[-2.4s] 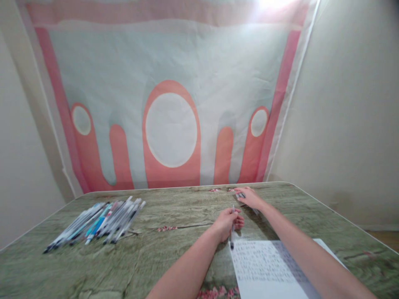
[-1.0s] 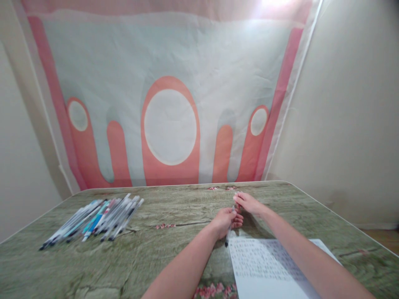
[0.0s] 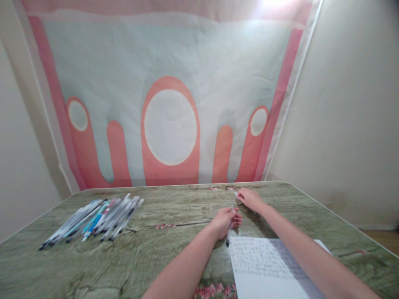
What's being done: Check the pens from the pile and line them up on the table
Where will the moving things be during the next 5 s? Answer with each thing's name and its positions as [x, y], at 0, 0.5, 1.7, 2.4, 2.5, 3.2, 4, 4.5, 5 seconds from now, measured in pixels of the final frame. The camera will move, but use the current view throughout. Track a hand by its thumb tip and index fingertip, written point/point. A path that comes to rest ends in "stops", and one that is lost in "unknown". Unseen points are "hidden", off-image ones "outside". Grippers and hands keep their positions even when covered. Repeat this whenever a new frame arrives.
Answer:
translucent pen barrel: [230, 227] [228, 218] [223, 199] stops
left hand: [236, 211]/[238, 210] [227, 202]/[229, 201] [225, 200]/[223, 198] [225, 200]/[223, 199] [224, 200]/[223, 199] stops
right hand: [240, 197]/[240, 198] [236, 197]/[238, 205] [234, 208]/[234, 214] stops

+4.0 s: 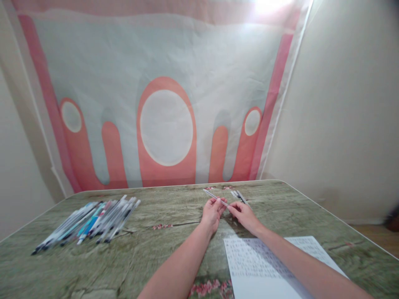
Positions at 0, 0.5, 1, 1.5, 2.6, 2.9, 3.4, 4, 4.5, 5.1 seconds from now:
translucent pen barrel: [218, 199] [217, 199] [216, 198] [201, 192] [230, 197] [233, 198] stops
thin ink refill: hidden hidden hidden [219, 203] [237, 202] [237, 201] [237, 199] hidden hidden hidden
left hand: [220, 199]/[217, 199] [220, 199]/[217, 200] [219, 198]/[217, 201] [204, 192]/[204, 195] [231, 203]/[228, 198] [234, 202]/[232, 198] [233, 200]/[234, 199] [231, 205]/[234, 201] stops
right hand: [230, 206]/[229, 210] [230, 206]/[228, 210] [230, 208]/[229, 210] [230, 210]/[229, 213] [243, 208]/[244, 210] [245, 208]/[244, 212] [240, 198]/[243, 201] [238, 193]/[235, 193] [236, 196]/[237, 197] [237, 197]/[237, 202]

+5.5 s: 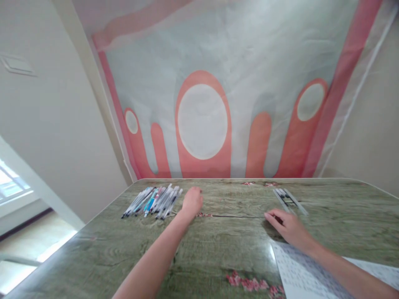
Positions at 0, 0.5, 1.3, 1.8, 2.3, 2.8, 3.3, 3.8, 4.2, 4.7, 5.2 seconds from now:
translucent pen barrel: hidden [178, 197] [228, 234] [243, 257] [244, 259] [246, 253] [265, 234] [271, 232] [272, 237] [272, 237] [263, 214]
left hand: [203, 197]/[203, 194] [180, 199]/[179, 197] [232, 220]/[237, 223] [246, 234]/[254, 240] [250, 237]/[256, 244] [254, 227]/[257, 233] [275, 210]/[277, 217] [274, 216]/[279, 215] [277, 218]/[283, 221] [274, 216]/[280, 218] [264, 200]/[267, 201]
right hand: [267, 216]/[267, 221] [265, 219]/[266, 224] [266, 217]/[267, 223] [269, 216]/[269, 222] [269, 217]/[268, 222] [269, 219]/[268, 223] [275, 205]/[273, 214] [291, 183]/[287, 186] [268, 187]/[267, 184] [268, 187]/[270, 186] [271, 192]/[265, 182]

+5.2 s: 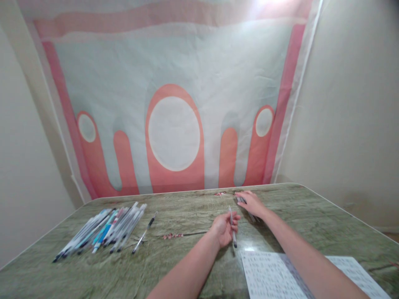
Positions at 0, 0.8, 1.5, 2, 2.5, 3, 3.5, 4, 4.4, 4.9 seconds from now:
translucent pen barrel: [233, 228] [231, 228] [234, 233] [234, 233] [217, 207] [215, 207] stops
left hand: [233, 213]/[236, 213] [231, 213]/[234, 211] [235, 217]/[240, 215] [234, 216]/[238, 214] [210, 206]/[210, 205] [207, 205]/[208, 205] stops
right hand: [240, 203]/[235, 193] [229, 205]/[230, 209] [243, 201]/[243, 202] [244, 201]/[243, 202] [228, 205]/[230, 219] [227, 204]/[231, 214] [227, 203]/[231, 213] stops

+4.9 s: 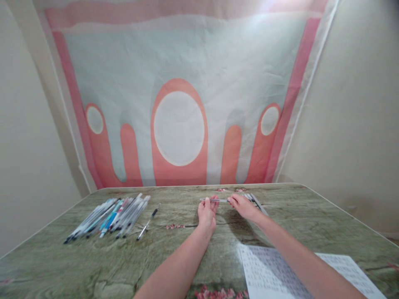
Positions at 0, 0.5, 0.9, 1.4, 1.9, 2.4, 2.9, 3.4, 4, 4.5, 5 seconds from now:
translucent pen barrel: [215, 201] [214, 201] [214, 201] [215, 202] [215, 202] [215, 202] [215, 202] [215, 202] [215, 202] [203, 197] [215, 205]
thin ink refill: hidden hidden hidden hidden hidden hidden hidden hidden hidden [240, 193] [243, 207]
left hand: [208, 198]/[208, 200] [208, 199]/[208, 200] [207, 199]/[208, 200] [208, 199]/[208, 200] [208, 199]/[208, 200] [208, 199]/[208, 201] [208, 198]/[208, 200] [208, 199]/[208, 200] [208, 199]/[208, 200] [197, 194]/[198, 197] [211, 195]/[213, 198]
right hand: [230, 199]/[232, 206] [229, 199]/[230, 208] [230, 199]/[230, 207] [229, 201]/[230, 209] [228, 203]/[230, 208] [229, 203]/[230, 209] [229, 206]/[231, 207] [235, 205]/[233, 206] [230, 205]/[232, 209] [254, 196]/[256, 200] [255, 218]/[253, 217]

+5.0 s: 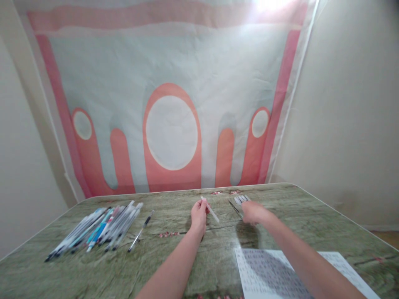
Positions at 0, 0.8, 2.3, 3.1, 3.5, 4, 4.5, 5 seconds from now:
translucent pen barrel: [210, 209] [229, 212] [241, 211] [241, 212] [241, 212] hidden hidden hidden
thin ink refill: [238, 210] [246, 209] [245, 211] hidden hidden hidden hidden hidden
clear pen with black grip: [140, 233] [140, 233] [140, 233] [143, 231] [172, 220] [222, 220] [220, 224] [218, 224]
left hand: [205, 199]/[208, 203] [231, 203]/[225, 199] [233, 205]/[233, 201] [151, 223]/[146, 221] [180, 213]/[179, 216] [226, 202]/[228, 208] stops
right hand: [250, 221]/[248, 220] [242, 201]/[238, 200] [241, 203]/[238, 203] [219, 223]/[215, 225] [218, 219]/[216, 221] [228, 201]/[224, 205] [226, 203]/[223, 208] [226, 203]/[222, 208]

